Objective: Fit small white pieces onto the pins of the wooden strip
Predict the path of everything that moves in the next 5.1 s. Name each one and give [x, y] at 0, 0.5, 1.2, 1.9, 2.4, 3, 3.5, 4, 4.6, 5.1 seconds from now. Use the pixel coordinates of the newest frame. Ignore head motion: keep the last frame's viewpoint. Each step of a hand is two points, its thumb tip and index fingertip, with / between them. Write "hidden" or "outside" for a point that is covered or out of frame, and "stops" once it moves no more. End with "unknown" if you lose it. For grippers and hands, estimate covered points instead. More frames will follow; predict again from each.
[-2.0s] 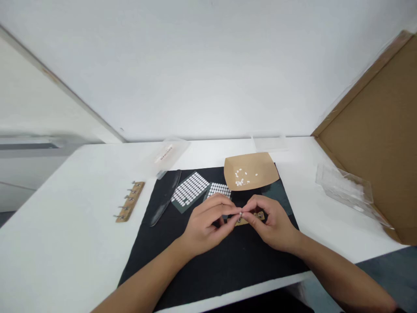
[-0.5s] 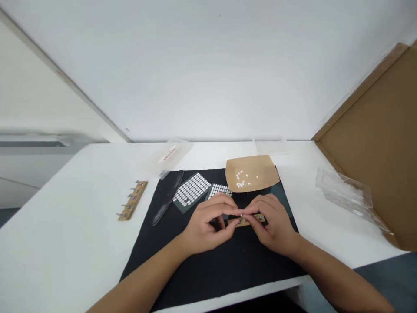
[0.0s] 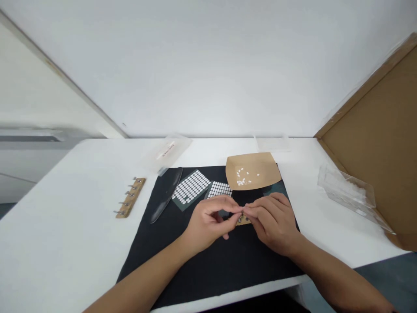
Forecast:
left hand: [240, 216]/[243, 213] [240, 213]/[243, 212] [241, 216]/[243, 214] [238, 218]/[235, 216] [237, 219]/[231, 219] stops
right hand: [249, 211]/[247, 215] [248, 210]/[246, 215] [247, 212]/[247, 216] [246, 214]/[246, 219] [244, 218]/[245, 222] [245, 215]/[247, 219] [246, 215]/[246, 219] [245, 215]/[246, 221] [244, 218]/[244, 222] [243, 219]/[244, 222]

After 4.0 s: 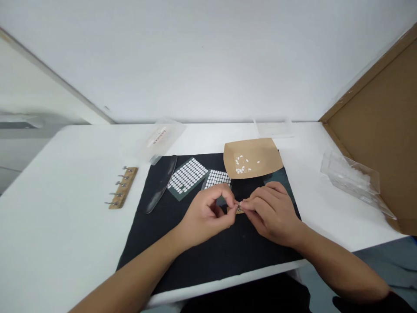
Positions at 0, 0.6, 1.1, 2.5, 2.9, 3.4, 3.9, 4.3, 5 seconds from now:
small metal pin with white piece: [239, 205] [237, 207] [238, 208] [242, 210] [240, 211] [241, 209] [250, 196] [246, 205] [247, 207]
left hand: [238, 209]/[231, 210] [236, 212]/[230, 212] [241, 212]/[230, 208] [238, 212]/[242, 211] [236, 213]/[238, 214] [236, 213]/[239, 213] [234, 202]/[238, 203] [229, 192]/[231, 196] [226, 190]/[228, 194]
right hand: [244, 205]/[245, 210] [243, 208]/[243, 212] [242, 209]/[243, 212] [242, 213]/[243, 213] [240, 217]/[236, 207] [239, 215]/[237, 211] [248, 197]/[246, 198] [247, 204]/[245, 205] [247, 207]/[249, 209]

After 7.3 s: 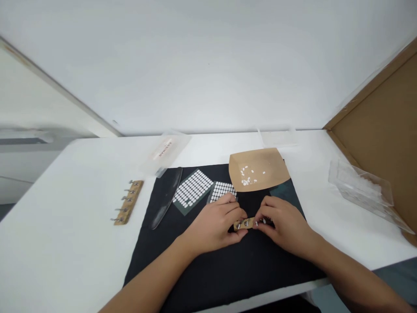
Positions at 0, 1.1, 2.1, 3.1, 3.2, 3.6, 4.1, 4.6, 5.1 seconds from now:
wooden strip with metal pins: [251, 223] [252, 222] [254, 225] [253, 228] stops
small metal pin with white piece: hidden [245, 223] [247, 227] [250, 225] [250, 225] [252, 229] stops
left hand: [245, 227]/[244, 223] [244, 227]/[245, 223] [250, 234]/[254, 223] [249, 225]/[253, 222] [248, 224]/[252, 222] [252, 229]/[253, 232] [252, 226]/[252, 231] [251, 227]/[253, 230] [253, 229]/[253, 233]
right hand: [258, 224]/[257, 224] [264, 220]/[262, 222] [260, 224]/[266, 213] [254, 231]/[255, 231] [253, 233]/[256, 233] [255, 232]/[257, 232] [256, 229]/[257, 230] [254, 235]/[255, 233] [253, 232]/[252, 226]

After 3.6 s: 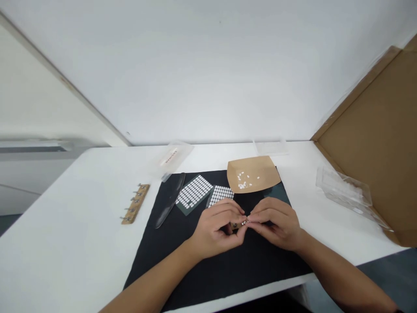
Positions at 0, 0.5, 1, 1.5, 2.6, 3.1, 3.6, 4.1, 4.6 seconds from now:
left hand: [247, 222]/[247, 223] [246, 219]/[246, 221] [246, 220]/[247, 221] [247, 222]/[247, 224] [239, 213]/[243, 207] [241, 215]/[248, 213] [242, 217]/[247, 215] [243, 218]/[243, 219] [243, 216]/[248, 212]
right hand: [249, 224]/[250, 221] [250, 221]/[250, 220] [248, 226]/[248, 224] [247, 223]/[247, 219] [250, 215]/[246, 214] [249, 217]/[248, 219] [246, 217]/[245, 219] [246, 219]/[245, 221] [249, 215]/[248, 219]

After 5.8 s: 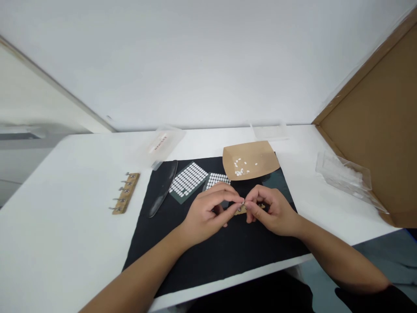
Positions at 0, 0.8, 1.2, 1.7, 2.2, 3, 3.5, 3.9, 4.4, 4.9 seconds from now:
small metal pin with white piece: [244, 203] [241, 205] [242, 202] [242, 204] [241, 205] [243, 203] [241, 207] [242, 212] [241, 207] [242, 205]
left hand: [239, 207]/[244, 204] [238, 204]/[240, 207] [239, 203]/[242, 202] [239, 204]/[242, 204] [238, 205]/[241, 207] [240, 206]/[243, 205] [240, 210]/[242, 208] [239, 216]/[242, 215] [242, 215]/[240, 205] [240, 207]/[240, 205]
right hand: [245, 206]/[246, 209] [243, 209]/[244, 212] [243, 205]/[244, 207] [244, 206]/[245, 209] [242, 210]/[245, 212] [243, 211]/[246, 210] [245, 210]/[243, 211] [245, 215]/[240, 212] [250, 210]/[239, 212] [243, 216]/[242, 208]

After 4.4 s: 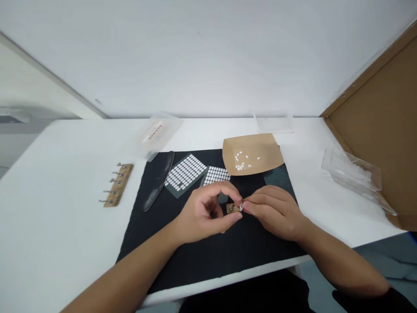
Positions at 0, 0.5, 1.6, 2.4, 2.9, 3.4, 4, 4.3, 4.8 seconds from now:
small metal pin with white piece: [241, 207] [242, 204] [243, 199] [240, 198] [240, 200] stops
left hand: [242, 215]/[240, 204] [239, 206]/[240, 204] [238, 203]/[244, 200] [236, 197]/[240, 200] [235, 200]/[239, 204] [237, 201]/[241, 202] stops
right hand: [250, 210]/[239, 212] [242, 216]/[242, 209] [249, 199]/[245, 203] [241, 202]/[242, 203] [239, 203]/[242, 204] [243, 205]/[243, 205] [251, 205]/[243, 214] [252, 203]/[244, 212] [249, 202]/[243, 209]

